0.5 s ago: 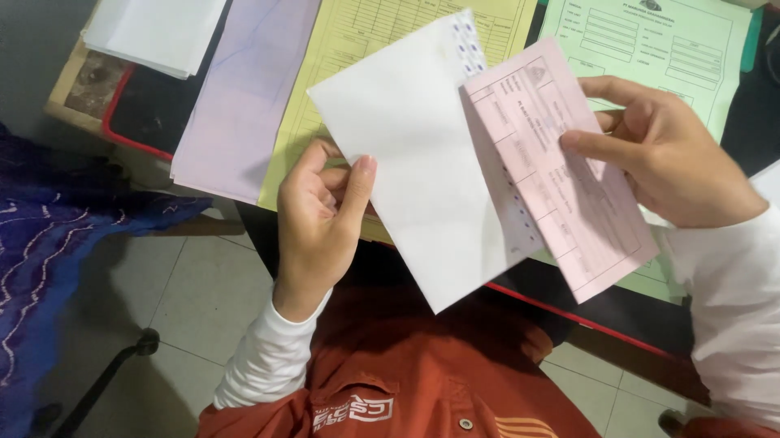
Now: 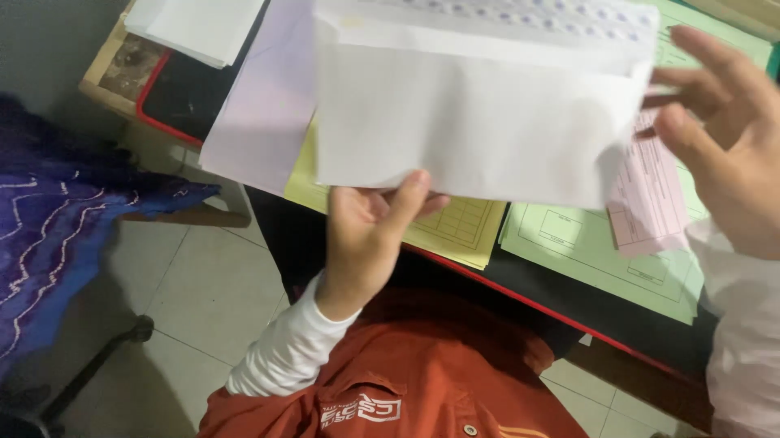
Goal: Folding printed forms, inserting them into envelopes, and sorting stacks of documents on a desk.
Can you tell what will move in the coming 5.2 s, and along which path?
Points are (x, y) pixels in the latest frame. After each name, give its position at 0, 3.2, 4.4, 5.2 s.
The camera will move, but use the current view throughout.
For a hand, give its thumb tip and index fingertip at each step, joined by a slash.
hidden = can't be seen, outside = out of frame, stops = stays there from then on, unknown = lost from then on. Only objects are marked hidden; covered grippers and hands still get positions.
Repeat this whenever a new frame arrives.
white envelope: (478, 107) hidden outside outside
pink printed form: (643, 183) (643, 183) (634, 178) (605, 152)

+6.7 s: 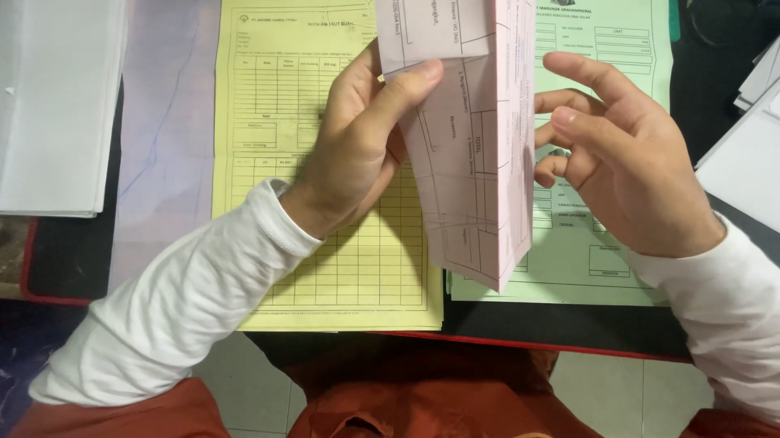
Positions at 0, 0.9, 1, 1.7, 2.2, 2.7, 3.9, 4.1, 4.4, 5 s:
pink printed form: (475, 134) (553, 132) (524, 138) (424, 185) (506, 147) (493, 104) (473, 176) (469, 173) (477, 180) (475, 191)
left hand: (430, 74)/(447, 41) (468, 113)/(496, 85) (449, 89)/(469, 47) (315, 37)/(366, 23) (346, 33)/(368, 58) (366, 10)/outside (530, 248)/(556, 205) (530, 248)/(560, 194) (532, 232)/(553, 136) (520, 241)/(549, 107)
right hand: (558, 115)/(542, 68) (591, 170)/(581, 60) (628, 147)/(601, 47) (549, 160)/(523, 79) (696, 126)/(620, 105) (616, 65)/(620, 53) (588, 199)/(598, 161) (550, 297)/(547, 247) (542, 318)/(547, 253) (539, 291)/(536, 185)

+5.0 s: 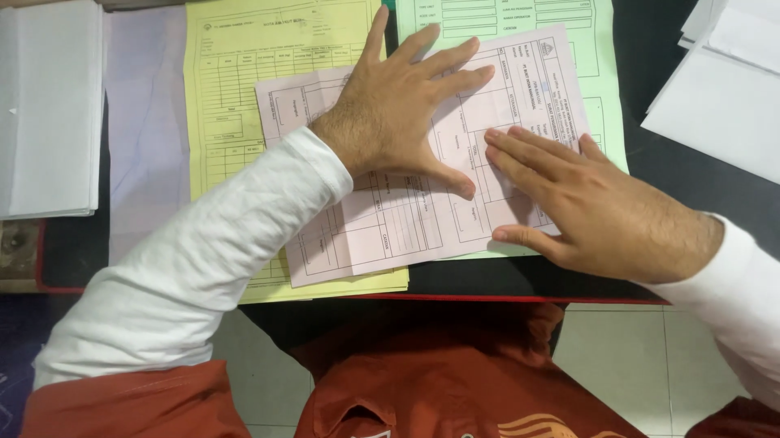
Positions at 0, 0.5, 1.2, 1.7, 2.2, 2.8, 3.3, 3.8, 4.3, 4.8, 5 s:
pink printed form: (427, 156) (426, 156) (418, 157) (416, 164) (409, 165) (409, 165) (409, 165) (409, 165) (414, 160) (392, 159) (322, 170)
left hand: (474, 199)/(492, 69) (461, 223)/(483, 59) (375, 260)/(355, 117) (363, 271)/(345, 114) (329, 304)/(334, 230) (329, 312)/(331, 231) (336, 319)/(333, 231) (330, 303)/(336, 228) (326, 131)/(299, 84) (281, 116)/(276, 111) unknown
right hand: (493, 243)/(484, 144) (506, 231)/(480, 129) (523, 254)/(470, 102) (537, 236)/(464, 67) (521, 234)/(461, 70) (332, 203)/(285, 148) (413, 149)/(410, 62) (451, 182)/(420, 121) (450, 209)/(421, 152) (447, 199)/(426, 136) (446, 198)/(429, 141)

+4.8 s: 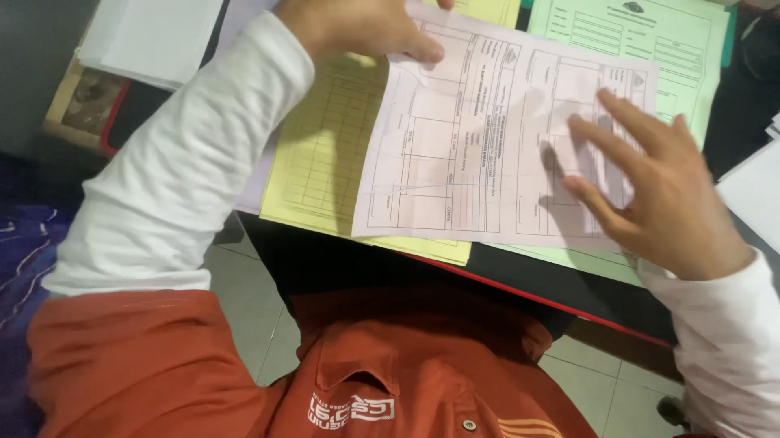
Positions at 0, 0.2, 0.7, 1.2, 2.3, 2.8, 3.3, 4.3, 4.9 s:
pink printed form: (509, 136) (447, 120) (252, 69) (279, 78) (256, 70) (257, 71) (256, 68) (241, 73) (241, 73)
stack of yellow forms: (341, 109) (341, 109) (341, 109) outside hidden hidden (515, 76) (284, 76) (317, 97)
right hand: (564, 187)/(568, 123) (578, 182)/(596, 123) (467, 104)/(459, 90) (424, 50)/(436, 35) unknown

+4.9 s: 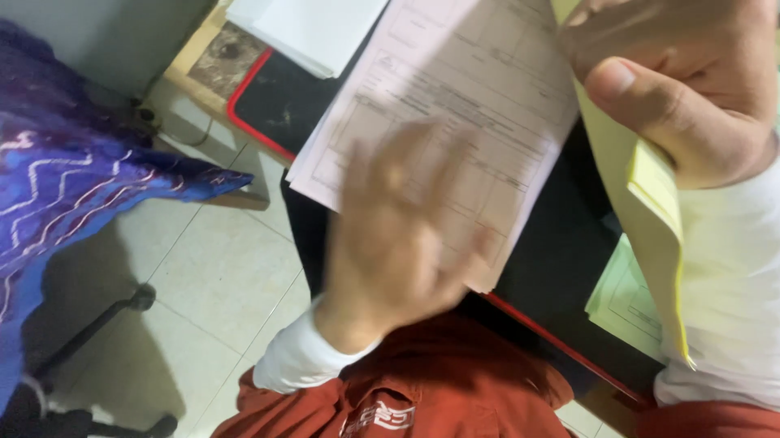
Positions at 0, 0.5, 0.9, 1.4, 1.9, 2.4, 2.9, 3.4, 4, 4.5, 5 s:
pink printed form: (457, 91) (457, 91) (450, 100) (403, 64) stops
stack of yellow forms: (640, 170) (646, 175) (619, 181) (568, 163) (550, 168) (529, 146) (533, 135) stops
white envelope: hidden hidden hidden hidden hidden outside outside outside (763, 242) (679, 243) (707, 237)
left hand: (494, 223)/(463, 144) (299, 166)/(269, 154) (278, 150)/(274, 145) (473, 276)/(431, 167) (426, 209)/(395, 233) (439, 216)/(407, 216) (624, 341)/(660, 289) (748, 199)/(698, 181) outside outside outside
right hand: (594, 65)/(669, 113) (577, 79)/(646, 113) (541, 92)/(610, 131) (409, 158)/(460, 184) (431, 121)/(452, 137) (534, 256)/(524, 195) outside outside outside (773, 245)/outside outside

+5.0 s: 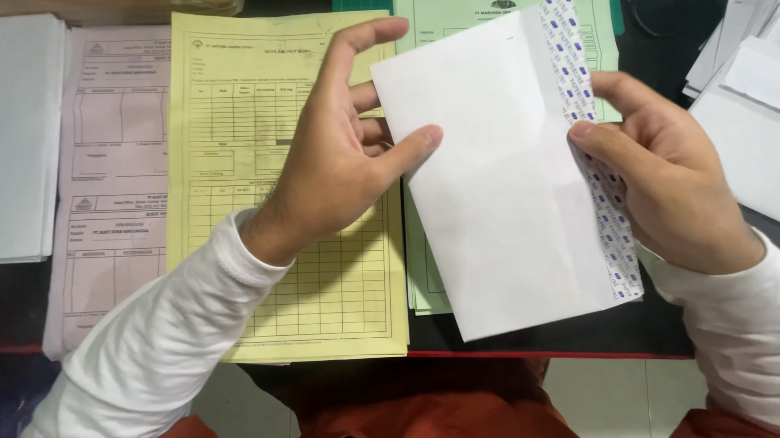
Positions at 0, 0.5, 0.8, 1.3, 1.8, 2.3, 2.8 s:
white envelope: (506, 173) (497, 154) (502, 159) (511, 168) (487, 187) (514, 167) (452, 102)
left hand: (439, 135)/(404, 40) (452, 125)/(447, 52) (454, 138)/(452, 34) (463, 134)/(435, 23) (459, 132)/(429, 25) (452, 145)/(429, 72) (386, 87)/(361, 50)
right hand: (576, 127)/(563, 91) (546, 139)/(550, 108) (553, 135)/(547, 113) (551, 139)/(550, 90) (533, 156)/(523, 130) (561, 138)/(572, 156) (767, 52)/(735, 32)

